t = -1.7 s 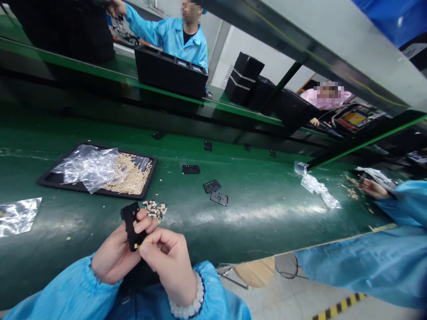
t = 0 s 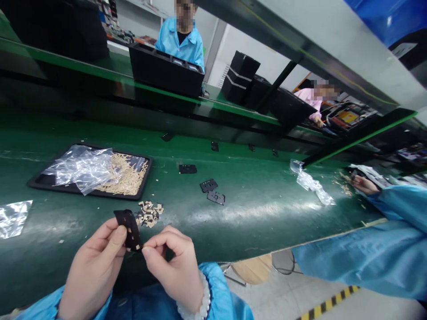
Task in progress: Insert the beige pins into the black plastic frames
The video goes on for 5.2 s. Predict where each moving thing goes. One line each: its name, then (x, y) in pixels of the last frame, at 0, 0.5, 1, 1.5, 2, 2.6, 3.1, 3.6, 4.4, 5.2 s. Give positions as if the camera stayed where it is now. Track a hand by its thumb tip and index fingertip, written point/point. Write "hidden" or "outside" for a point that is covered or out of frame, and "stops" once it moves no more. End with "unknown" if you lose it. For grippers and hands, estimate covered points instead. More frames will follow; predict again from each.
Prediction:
black plastic frame: (128, 229) (123, 235) (130, 228) (142, 226) (139, 240) (141, 248) (143, 185) (174, 134) stops
left hand: (132, 224)/(126, 221) (121, 229)/(114, 230) (132, 228)/(123, 226) (137, 216)/(147, 211) (148, 233)/(144, 248) (142, 241)/(138, 260) (135, 227)/(141, 200) (105, 234)/(114, 224) (128, 224)/(129, 228) (142, 213)/(151, 210)
right hand: (144, 250)/(140, 259) (147, 249)/(142, 260) (131, 274)/(124, 274) (151, 228)/(148, 230) (141, 251)/(154, 247) (143, 266)/(156, 257) (156, 192)/(164, 196) (166, 167)/(167, 166) (141, 236)/(138, 237) (145, 216)/(153, 222)

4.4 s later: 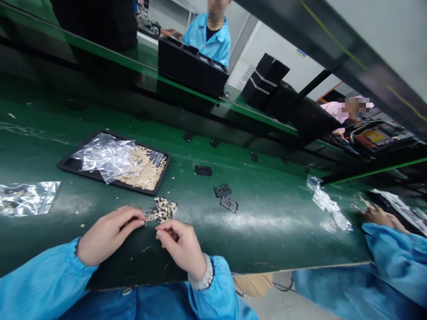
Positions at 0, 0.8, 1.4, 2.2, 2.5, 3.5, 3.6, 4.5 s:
small beige pin: hidden hidden (171, 210) (159, 216) (153, 219) (149, 221) (148, 219) (139, 194)
left hand: (146, 219)/(144, 222) (161, 211)/(168, 208) (165, 211)/(169, 206) (156, 214)/(157, 219) (154, 215)/(154, 217) (139, 232)/(148, 234) (137, 231)/(147, 234) (137, 194)/(137, 199)
right hand: (156, 233)/(153, 233) (164, 214)/(169, 221) (168, 211)/(173, 219) (148, 224)/(150, 226) (145, 226)/(151, 232) (154, 224)/(145, 227) (154, 223)/(144, 227) (141, 195)/(139, 197)

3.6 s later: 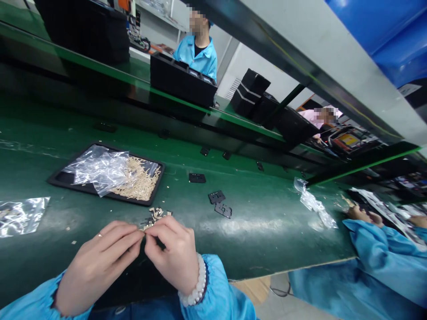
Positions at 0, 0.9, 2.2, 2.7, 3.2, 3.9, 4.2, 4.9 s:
black plastic frame: (226, 156) (226, 156) (226, 156) (249, 150) (187, 197) (166, 220) (150, 222) (142, 226)
small beige pin: (144, 230) (135, 205) hidden hidden (175, 214) (162, 228) (157, 232) (140, 246)
left hand: (134, 243)/(144, 246) (133, 206)/(133, 210) unknown
right hand: (150, 234)/(140, 239) (136, 207)/(135, 209) (203, 163)/(202, 162) (239, 152)/(242, 151) (175, 221)/(174, 204) (159, 230)/(165, 237) (161, 234)/(166, 244) (140, 243)/(144, 253)

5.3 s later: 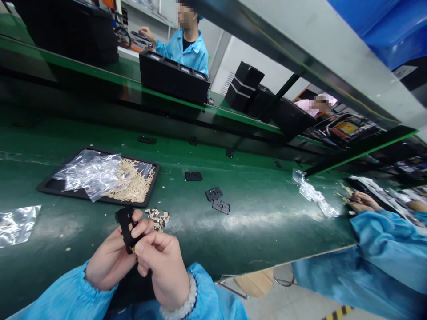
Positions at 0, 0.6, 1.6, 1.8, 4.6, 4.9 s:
small beige pin: (133, 250) (136, 244) (139, 241) (138, 241) (134, 247) (135, 248)
left hand: (142, 229)/(134, 219) (140, 222)/(134, 221) (134, 242)/(130, 250) (133, 241)/(131, 245) unknown
right hand: (131, 244)/(139, 255) (134, 244)/(142, 252) (137, 239)/(145, 250) (138, 239)/(146, 248) (139, 237)/(143, 254) (141, 236)/(144, 253)

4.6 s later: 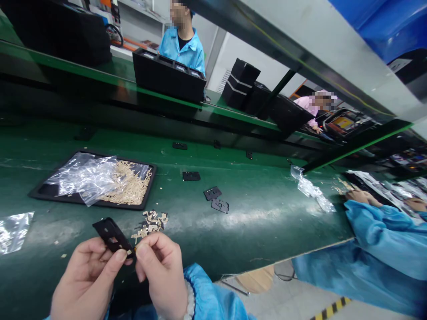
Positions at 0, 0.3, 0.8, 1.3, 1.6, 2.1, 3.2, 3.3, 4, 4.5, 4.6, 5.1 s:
black plastic frame: hidden hidden (105, 249) (120, 234) (134, 242) (135, 261) (133, 227) (149, 192) (200, 149) stops
right hand: (134, 242)/(140, 259) (136, 240)/(141, 258) (140, 256)/(132, 262) (140, 265)/(127, 266) (144, 241)/(137, 238) (140, 265)/(149, 258) (143, 245)/(151, 235) (156, 195)/(163, 197) (175, 215)/(172, 218) (161, 226)/(158, 223) (163, 224)/(159, 223) (164, 218)/(163, 218)

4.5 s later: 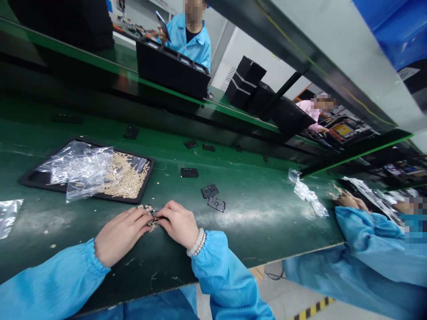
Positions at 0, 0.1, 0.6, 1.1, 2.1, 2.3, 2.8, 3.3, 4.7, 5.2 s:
small beige pin: hidden hidden (157, 214) (148, 225) (147, 224) (142, 225) (133, 221) (113, 202) hidden hidden
left hand: (153, 225)/(153, 221) (153, 225)/(153, 220) (157, 226)/(154, 217) (145, 227)/(145, 236) (145, 225)/(143, 227) (141, 226)/(138, 230) (124, 230)/(134, 228) (112, 203)/(113, 210) unknown
right hand: (156, 221)/(153, 217) (158, 218)/(154, 218) (159, 213)/(159, 214) (148, 230)/(147, 229) (150, 221)/(150, 232) (146, 227)/(141, 223) (142, 217)/(134, 224) (137, 185)/(123, 183) (205, 155)/(205, 154) (234, 146)/(236, 144)

